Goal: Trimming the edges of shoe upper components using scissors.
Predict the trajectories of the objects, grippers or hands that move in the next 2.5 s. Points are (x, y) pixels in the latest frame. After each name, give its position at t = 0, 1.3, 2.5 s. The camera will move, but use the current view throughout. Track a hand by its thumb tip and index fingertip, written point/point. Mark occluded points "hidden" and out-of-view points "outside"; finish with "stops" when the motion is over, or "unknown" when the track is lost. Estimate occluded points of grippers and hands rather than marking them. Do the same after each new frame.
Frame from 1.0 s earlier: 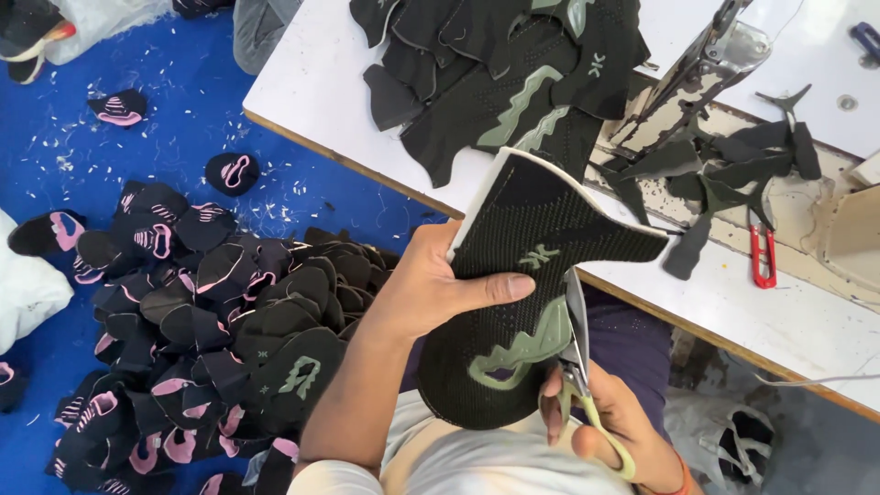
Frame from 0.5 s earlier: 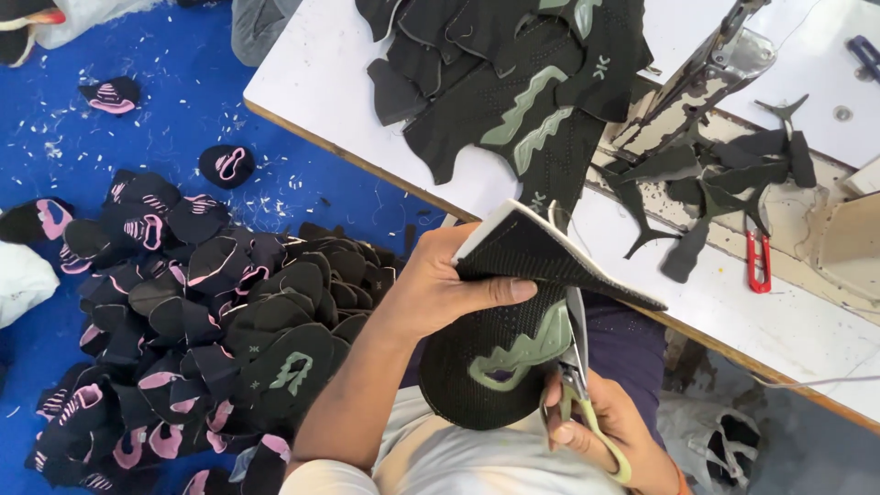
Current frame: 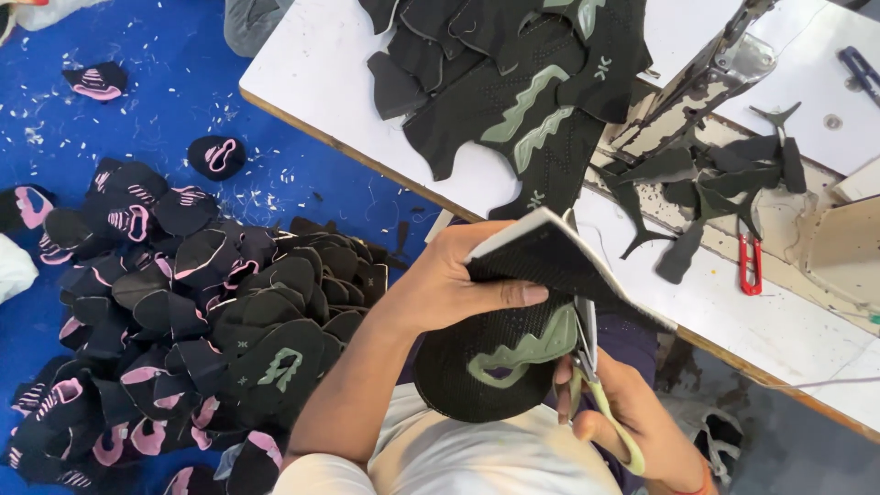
black shoe upper with green trim: (512, 309) (344, 331) (344, 331)
large scissors with pale green handles: (586, 366) (642, 293) (714, 280)
left hand: (542, 298)/(551, 260) (602, 292)/(602, 261) (686, 233)/(679, 229)
right hand: (577, 425)/(556, 379) (654, 328)/(666, 278) (711, 317)/(746, 266)

